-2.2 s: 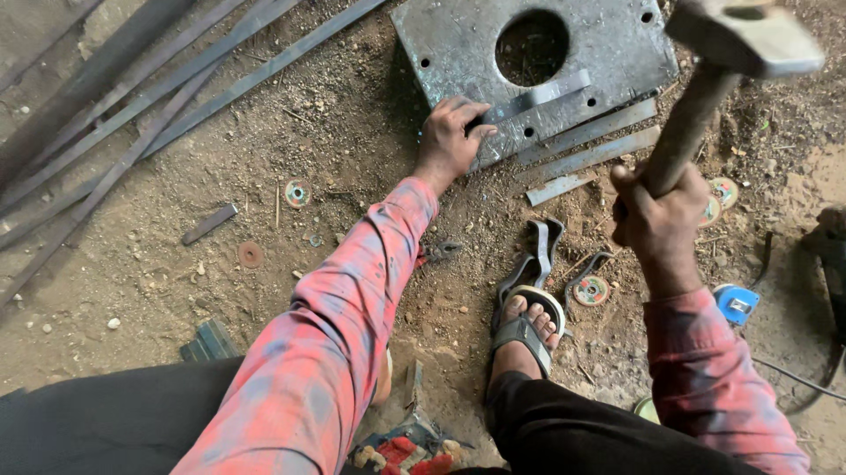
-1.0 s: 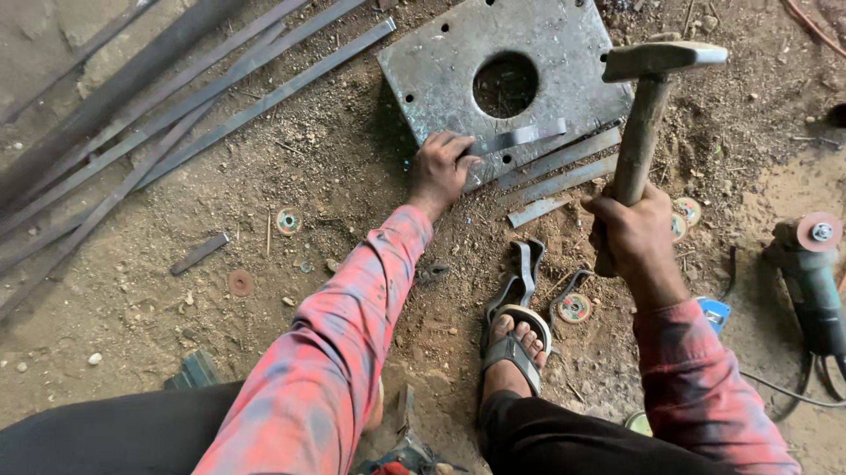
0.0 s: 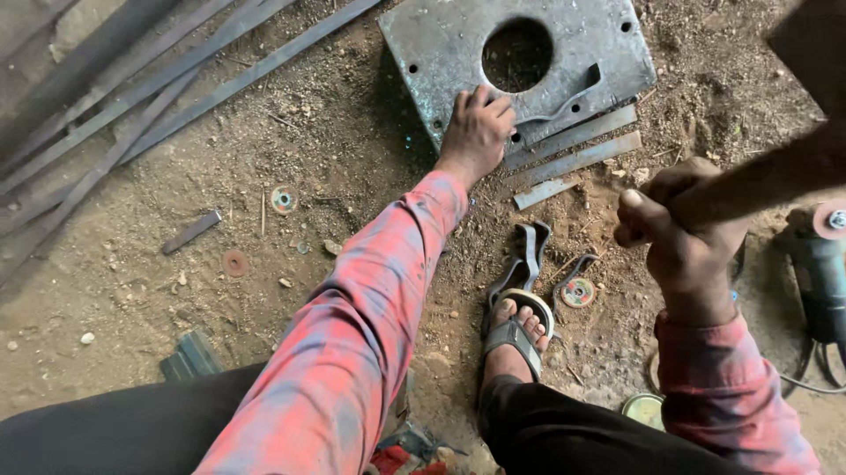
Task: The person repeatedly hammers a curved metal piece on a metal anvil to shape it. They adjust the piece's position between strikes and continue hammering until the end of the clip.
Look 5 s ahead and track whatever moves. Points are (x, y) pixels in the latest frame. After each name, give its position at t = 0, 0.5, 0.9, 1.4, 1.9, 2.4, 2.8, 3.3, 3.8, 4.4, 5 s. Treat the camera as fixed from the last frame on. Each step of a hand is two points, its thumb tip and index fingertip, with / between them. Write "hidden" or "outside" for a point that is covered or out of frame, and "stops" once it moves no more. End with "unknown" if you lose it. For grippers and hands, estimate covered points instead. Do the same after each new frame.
wooden-handled hammer: (780, 172) (664, 94) (615, 86) (714, 119) (714, 119) (714, 119) (714, 119) (714, 119) (714, 119) (599, 98) (598, 89)
bent metal strip: (555, 113) (537, 107) (511, 128) (598, 232) (652, 430) outside outside hidden hidden hidden hidden
bent metal strip: (529, 259) (529, 259) (529, 259) (529, 259) (529, 259) (529, 259) (529, 259) (529, 259) (542, 179) (526, 111) (501, 98)
left hand: (498, 128)/(500, 123) (496, 133)/(491, 123) (475, 158)/(466, 163) (576, 209)/(574, 215) (561, 192)/(560, 186) (539, 203)/(538, 196) (537, 209)/(535, 198) (512, 226)/(503, 229) (522, 223)/(520, 206) (477, 137)/(484, 153) (451, 130)/(437, 93)
right hand: (629, 205)/(644, 215) (617, 161)/(638, 170) (611, 135)/(642, 137) (603, 261)/(633, 216) (636, 443)/(652, 442) outside outside (599, 249)/(610, 258) (543, 202)/(557, 202) (596, 147)/(640, 113) (588, 130)/(607, 123)

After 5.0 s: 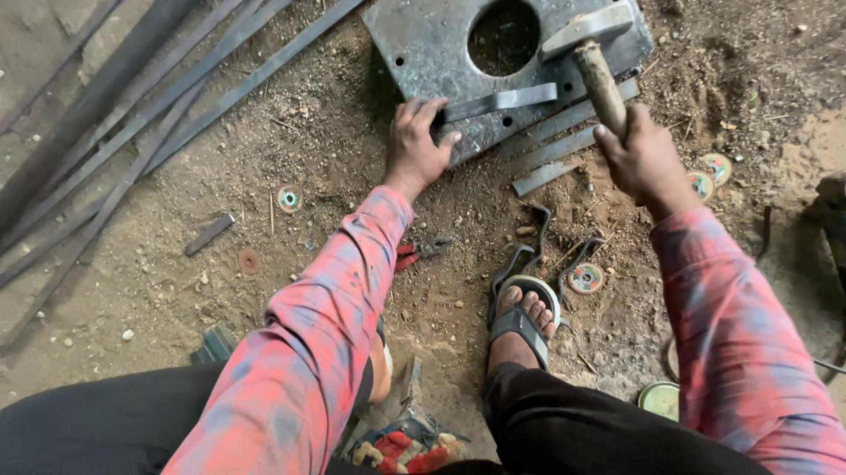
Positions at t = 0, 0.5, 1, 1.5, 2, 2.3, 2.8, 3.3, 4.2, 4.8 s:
wooden-handled hammer: (601, 86) (643, 70) (645, 73) (652, 83) (646, 83) (644, 87) (585, 69) (757, 2) (524, 78) (598, 15)
bent metal strip: (500, 102) (498, 101) (496, 107) (476, 92) (431, 99) (442, 93) (466, 89) (466, 91) (466, 89) (460, 75)
left hand: (458, 136)/(444, 102) (447, 129)/(438, 113) (453, 145)/(429, 109) (484, 99)/(473, 106) (441, 91)/(443, 97) (443, 106)/(427, 77) (444, 34)/(391, 7) (433, 39)/(378, 27) (432, 34)/(372, 20) (424, 35)/(367, 23)
right hand: (597, 128)/(620, 120) (655, 104)/(632, 107) (659, 99)/(620, 115) (661, 113)/(623, 127) (656, 117)/(620, 130) (647, 121)/(623, 130) (570, 115)/(551, 127) (737, 46)/(671, 56) (517, 106)/(508, 143) (544, 107)/(529, 135)

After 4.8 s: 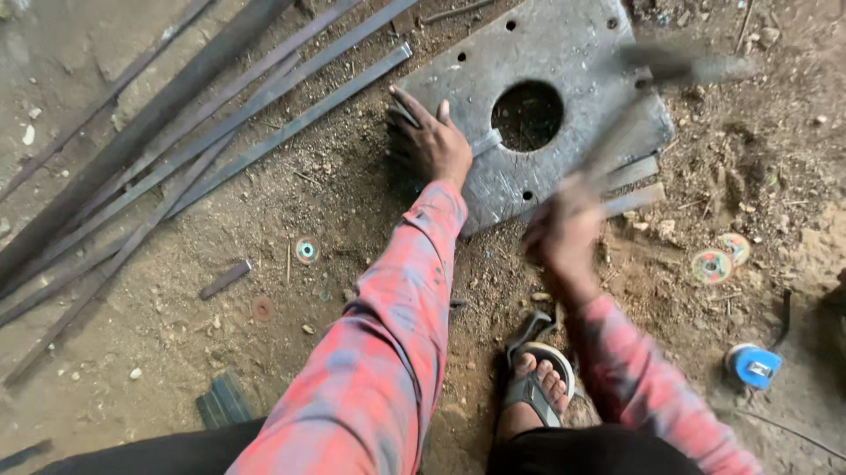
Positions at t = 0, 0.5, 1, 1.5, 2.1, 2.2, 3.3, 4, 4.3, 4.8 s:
wooden-handled hammer: (624, 125) (763, 151) (738, 88) (565, 180) (536, 181) (544, 184) (692, 215) (689, 218) (682, 221) (778, 216)
bent metal strip: (478, 145) (479, 163) (481, 159) (480, 152) (478, 157) (479, 154) (550, 166) (549, 184) (546, 183) (556, 178)
left hand: (447, 114)/(392, 102) (449, 116)/(397, 98) (450, 118)/(398, 100) (454, 118)/(400, 99) (453, 118)/(397, 102) (448, 118)/(393, 102) (547, 186)/(533, 173) (500, 224)/(489, 199) (510, 221)/(496, 197) (523, 207)/(513, 185)
right hand: (566, 197)/(549, 221) (763, 141)/(680, 164) (698, 187)/(644, 191) (564, 219)/(545, 239) (522, 205)/(511, 233) (552, 201)/(519, 232) (684, 249)/(655, 265) (678, 252)/(649, 269) (666, 254)/(644, 270) (669, 284)/(688, 274)

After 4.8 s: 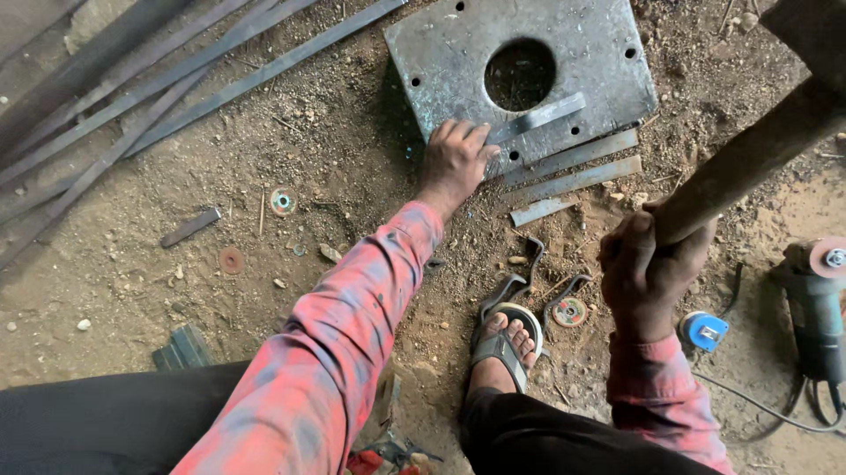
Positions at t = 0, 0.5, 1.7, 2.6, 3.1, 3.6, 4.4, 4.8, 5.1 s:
wooden-handled hammer: (753, 152) (631, 152) (725, 200) (643, 135) (639, 143) (668, 131) (643, 168) (651, 217) (651, 228)
bent metal strip: (531, 121) (530, 129) (537, 134) (516, 139) (509, 162) (515, 146) (526, 129) stops
left hand: (496, 152)/(486, 129) (504, 155)/(487, 138) (501, 132)/(488, 150) (460, 104)/(444, 115) (518, 106)/(515, 97) (478, 141)/(471, 150) (492, 152)/(483, 175) (477, 119)/(490, 152) (497, 163)/(486, 155)
right hand: (646, 222)/(661, 213) (607, 203)/(616, 214) (613, 233)/(626, 224) (619, 186)/(620, 195) (612, 190)/(616, 201) (631, 189)/(625, 197) (600, 230)/(600, 242) (617, 247)/(609, 268) (623, 262)/(611, 279)

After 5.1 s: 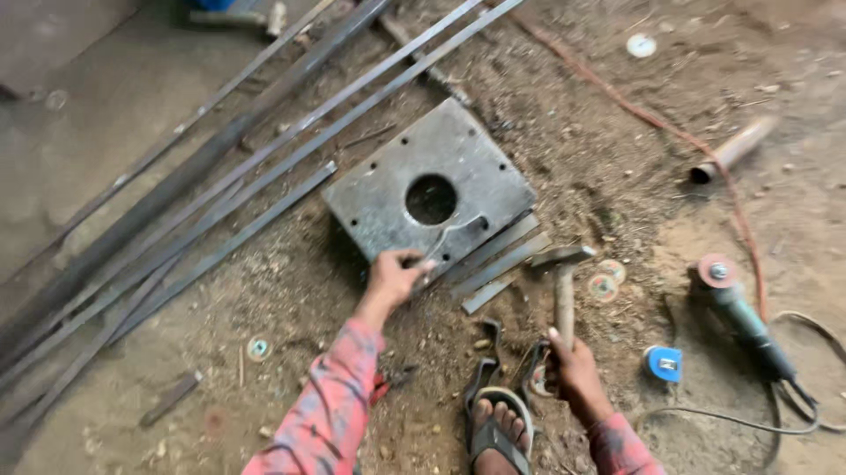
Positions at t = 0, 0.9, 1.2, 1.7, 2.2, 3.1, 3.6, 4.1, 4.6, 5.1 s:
wooden-handled hammer: (563, 301) (577, 261) (546, 260) (546, 261) (547, 248) (528, 247) (542, 250) (540, 246) (537, 249) (507, 279)
bent metal strip: (444, 237) (459, 251) (455, 243) (451, 247) (453, 248) (455, 250) (454, 254) (450, 249) (452, 252) (458, 243)
left hand: (428, 271)/(419, 266) (429, 273)/(421, 263) (430, 273)/(419, 266) (431, 273)/(420, 261) (430, 276)/(420, 267) (431, 275)/(423, 269) (434, 279)/(421, 266) (438, 290)/(415, 259) (429, 271)/(424, 270) (443, 252)/(436, 251)
right hand: (550, 334)/(547, 352) (552, 320)/(548, 317) (534, 317)/(532, 313) (514, 322)/(518, 307) (516, 312)/(523, 298) (517, 302)/(530, 298) (539, 284)/(546, 292) (537, 285)/(542, 293) (533, 285)/(536, 293) (501, 314)/(513, 301)

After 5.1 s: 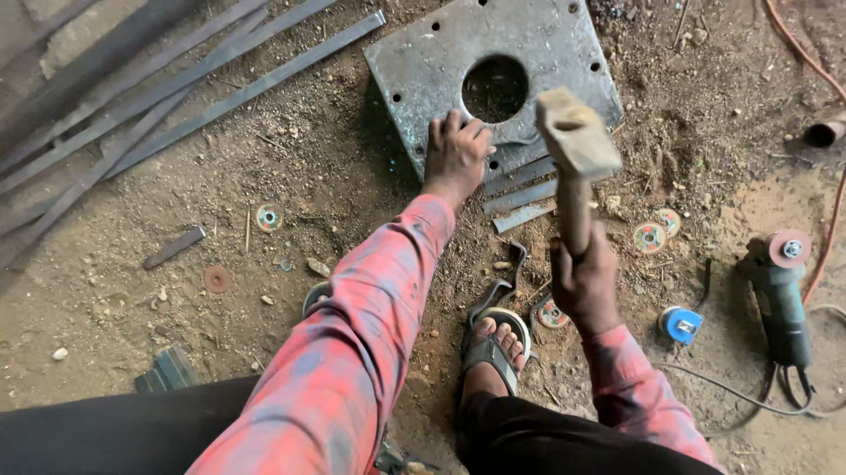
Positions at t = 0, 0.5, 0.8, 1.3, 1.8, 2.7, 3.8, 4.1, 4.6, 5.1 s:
wooden-handled hammer: (574, 195) (603, 213) (613, 163) (627, 154) (649, 126) (646, 81) (603, 240) (626, 232) stops
bent metal strip: (513, 141) (527, 145) (517, 152) (510, 153) (500, 146) (496, 172) (512, 147) (575, 277) outside outside
left hand: (491, 150)/(483, 147) (483, 159)/(479, 158) (477, 163)/(474, 162) (465, 166)/(463, 167) (458, 169)/(455, 163) (454, 187)/(452, 179) (481, 191)/(468, 183) (560, 299)/(574, 288) (509, 236)/(528, 204) (485, 224)/(495, 193)
right hand: (558, 235)/(572, 222) (564, 248)/(574, 241) (589, 236)/(584, 243) (598, 230)/(591, 238) (603, 201)/(612, 193) (580, 91)/(583, 101) (603, 274)/(644, 263) (560, 325)/(592, 309) outside outside

